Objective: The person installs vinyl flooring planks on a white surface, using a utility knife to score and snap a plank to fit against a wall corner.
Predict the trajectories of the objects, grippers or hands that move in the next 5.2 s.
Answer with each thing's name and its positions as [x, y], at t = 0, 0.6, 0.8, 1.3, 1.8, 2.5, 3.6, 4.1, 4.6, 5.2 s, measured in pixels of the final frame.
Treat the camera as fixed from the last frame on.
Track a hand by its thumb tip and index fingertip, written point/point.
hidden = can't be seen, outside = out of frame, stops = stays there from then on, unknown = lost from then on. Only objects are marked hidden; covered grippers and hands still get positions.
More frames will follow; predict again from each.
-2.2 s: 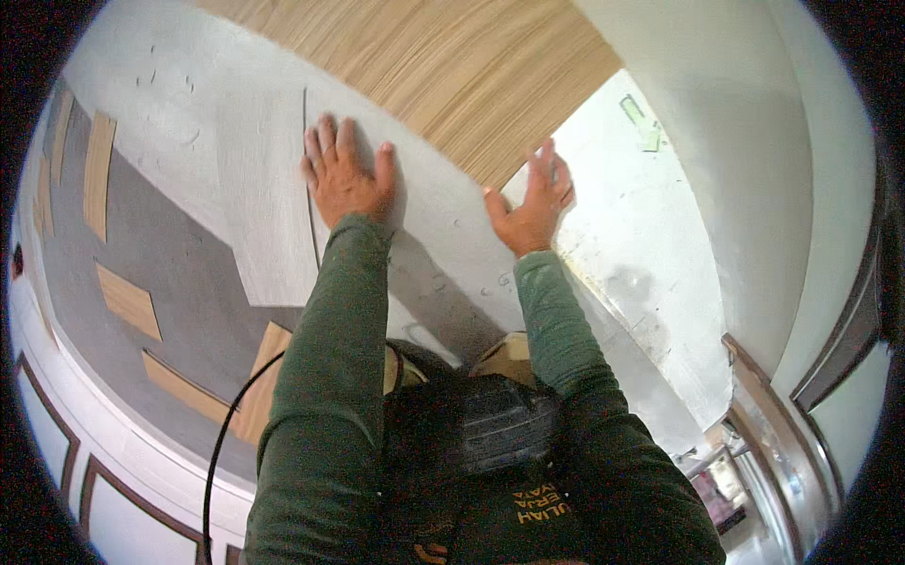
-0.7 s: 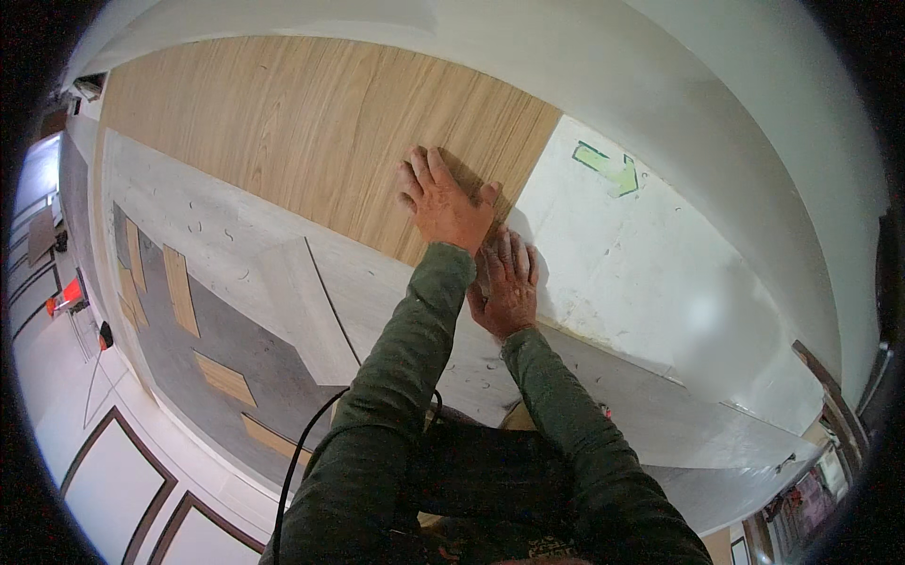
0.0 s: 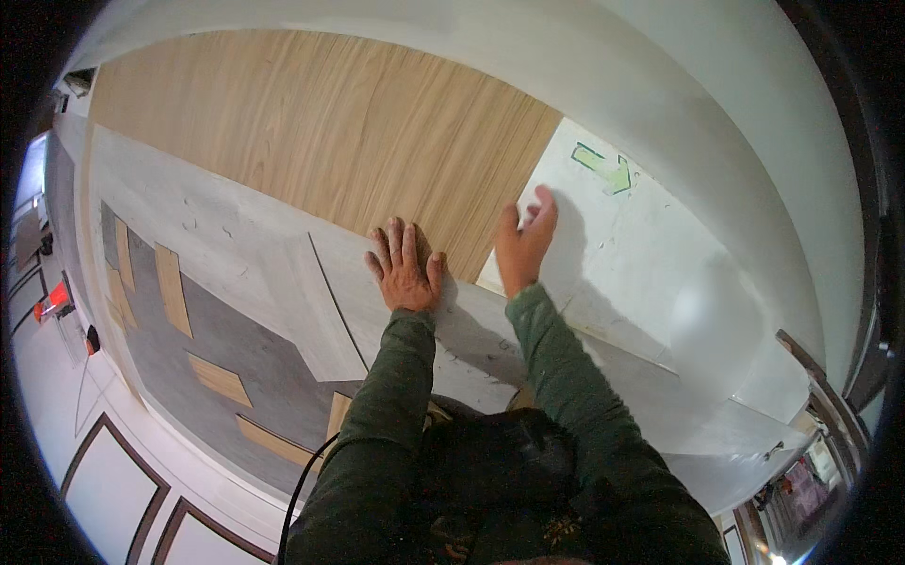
short wood-grain vinyl plank: [485, 186] [499, 188] [498, 193] [485, 180] [489, 376] [462, 497] [422, 538] [425, 541] [425, 542] [423, 520]
red and black utility knife: hidden hidden hidden hidden hidden [616, 421] outside outside outside outside
left hand: [437, 254]/[406, 227] [437, 255]/[415, 228] [434, 257]/[413, 230] [418, 247]/[393, 220] [487, 384]/[452, 334] [450, 548]/[434, 510] outside/[388, 558] outside/[397, 562] outside [358, 564]/[376, 538]
right hand: [511, 210]/[543, 189] [536, 149]/[560, 150] [539, 142]/[542, 152] [554, 172]/[554, 179] [562, 395]/[563, 378] [617, 386]/[625, 381] outside outside outside outside

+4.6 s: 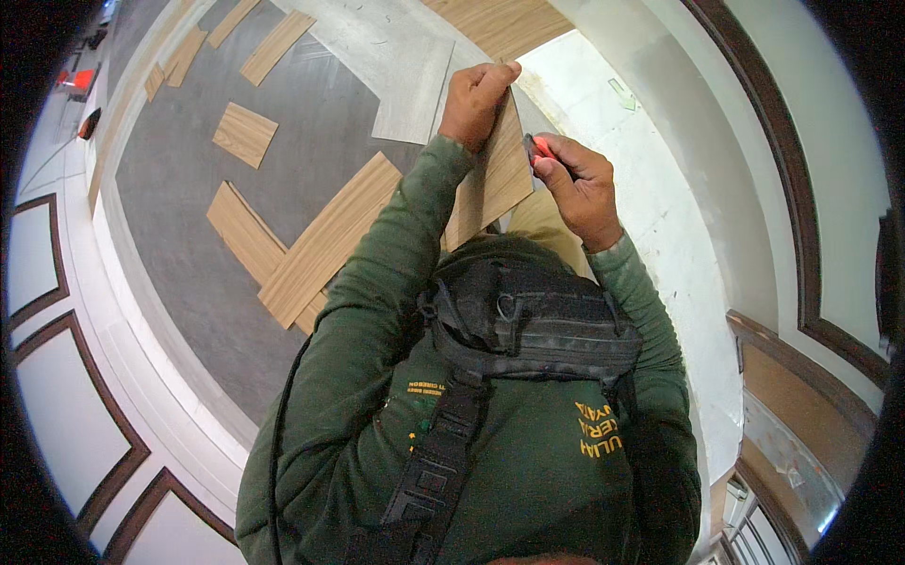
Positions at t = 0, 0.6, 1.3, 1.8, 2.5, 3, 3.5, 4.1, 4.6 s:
short wood-grain vinyl plank: [493, 172] [489, 169] [475, 171] [471, 171] [486, 165] [522, 174] [522, 172] [522, 174] [514, 168]
red and black utility knife: [542, 151] [533, 134] [521, 140] [515, 137] [534, 130] [574, 129] [576, 133] [575, 141] [570, 140]
left hand: [514, 68]/[506, 96] [503, 64]/[505, 84] [491, 64]/[492, 86] [494, 72]/[492, 77] [500, 75]/[500, 72] [547, 78]/[535, 100] [548, 80]/[541, 92] [549, 83]/[539, 98] [533, 85]/[538, 71]
right hand: [535, 160]/[531, 144] [526, 147]/[524, 130] [510, 152]/[511, 133] [508, 149]/[505, 132] [526, 140]/[527, 124] [566, 138]/[566, 124] [568, 137]/[569, 123] [568, 152]/[567, 137] [562, 152]/[560, 136]

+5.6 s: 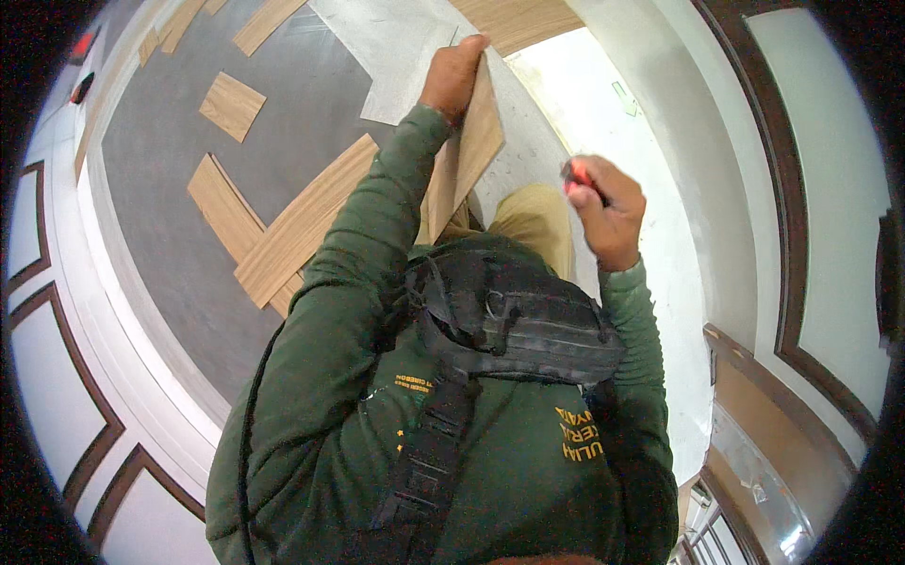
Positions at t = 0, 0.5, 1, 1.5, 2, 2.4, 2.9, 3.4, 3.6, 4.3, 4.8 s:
short wood-grain vinyl plank: [467, 144] [495, 161] [462, 142] [481, 153] [486, 153] [463, 153] [480, 165] [501, 174] stops
red and black utility knife: [577, 177] [564, 152] [529, 197] [548, 142] [546, 173] [552, 153] [544, 133] [563, 133] [565, 130] [561, 132] [564, 154]
left hand: [486, 55]/[492, 40] [523, 72]/[528, 60] [485, 56]/[490, 42] [504, 66]/[513, 49] [494, 60]/[501, 46] [478, 46]/[472, 72] [506, 70]/[512, 59] [537, 73]/[532, 83] [537, 76]/[536, 79] [527, 82]/[533, 67] [529, 83]/[537, 69]
right hand: [556, 191]/[560, 172] [552, 166]/[552, 143] [536, 206]/[538, 184] [540, 157]/[540, 135] [533, 203]/[533, 181] [538, 172]/[541, 147] [532, 148]/[536, 127] [552, 145]/[556, 126] [555, 140]/[558, 124] [551, 148]/[554, 131] [554, 168]/[555, 149]

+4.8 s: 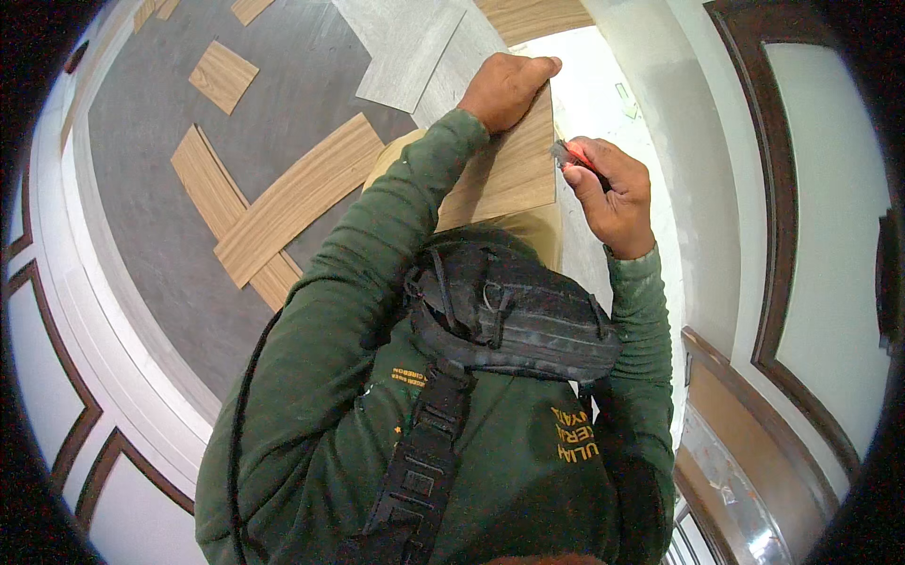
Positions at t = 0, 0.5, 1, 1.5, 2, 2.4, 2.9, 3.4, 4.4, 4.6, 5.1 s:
short wood-grain vinyl plank: [506, 167] [510, 170] [513, 170] [506, 156] [486, 139] [490, 135] [498, 138] [502, 138] [506, 124] [524, 117] [531, 111]
red and black utility knife: [578, 158] [584, 169] [587, 172] [582, 155] [561, 131] [562, 134] [569, 141] [574, 149] [569, 248] [559, 263] [550, 277]
left hand: [547, 78]/[556, 65] [556, 83]/[563, 77] [560, 85]/[564, 77] [547, 75]/[554, 62] [525, 54]/[531, 46] [529, 51]/[531, 46] [533, 54]/[538, 47] [538, 56]/[539, 54] [522, 16]/[504, 45] [533, 17]/[512, 47] [537, 25]/[525, 51]
right hand: [567, 171]/[569, 151] [570, 182]/[572, 161] [574, 184]/[574, 163] [569, 167]/[569, 148] [549, 140]/[546, 122] [551, 143]/[544, 128] [559, 150]/[553, 135] [566, 159]/[557, 144] [577, 231]/[577, 237] [558, 249]/[560, 251] [567, 166]/[562, 161]

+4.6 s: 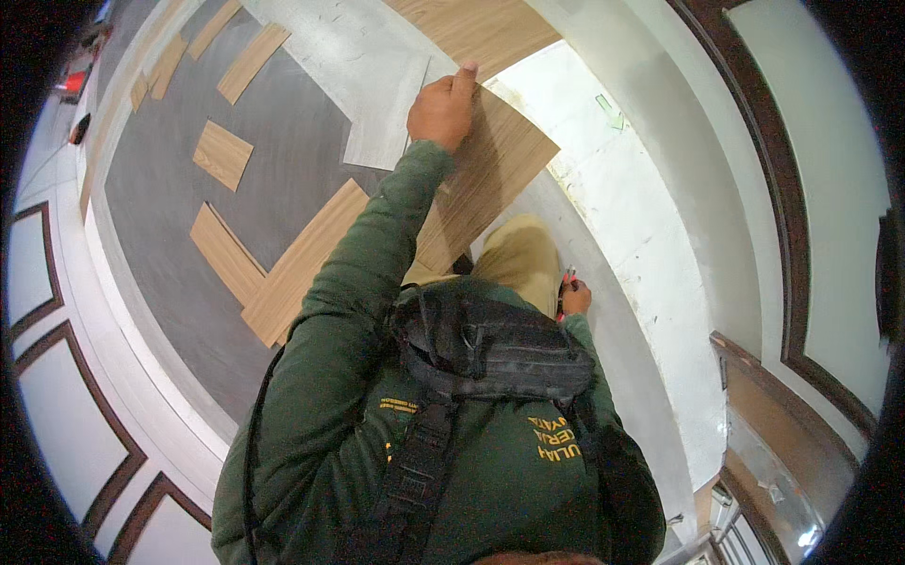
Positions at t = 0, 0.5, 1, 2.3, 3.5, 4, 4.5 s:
short wood-grain vinyl plank: [484, 169] [503, 152] [533, 125] [539, 99] [531, 88] stops
left hand: [466, 67]/[460, 99] [489, 63]/[487, 91] [441, 103]/[429, 95] [441, 113]/[429, 100] [458, 118]/[436, 96] [506, 121]/[458, 88] [508, 120]/[472, 94]
right hand: [564, 279]/[567, 279] [550, 199]/[546, 194] [561, 135]/[554, 137] [559, 100]/[565, 115] [540, 70]/[560, 59] [545, 72]/[563, 62] [550, 76]/[563, 60]

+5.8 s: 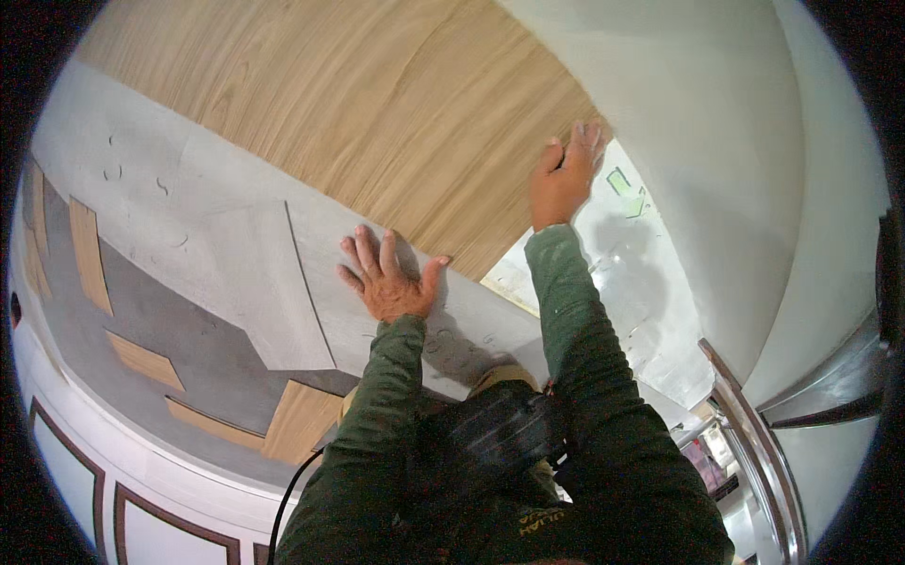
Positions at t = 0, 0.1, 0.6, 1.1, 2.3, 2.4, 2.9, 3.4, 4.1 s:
left hand: [446, 261]/[388, 233] [446, 261]/[390, 232] [445, 260]/[382, 229] [445, 262]/[387, 234] [437, 244]/[374, 214] [437, 246]/[377, 215] [421, 242]/[373, 216] [409, 239]/[372, 210] [409, 236]/[372, 206]
right hand: [552, 141]/[578, 121] [551, 143]/[578, 121] [516, 163]/[551, 134] [513, 163]/[551, 133] [527, 138]/[556, 114] [523, 151]/[548, 126] [492, 234]/[510, 178] [438, 166]/[448, 122] [422, 226]/[407, 170]

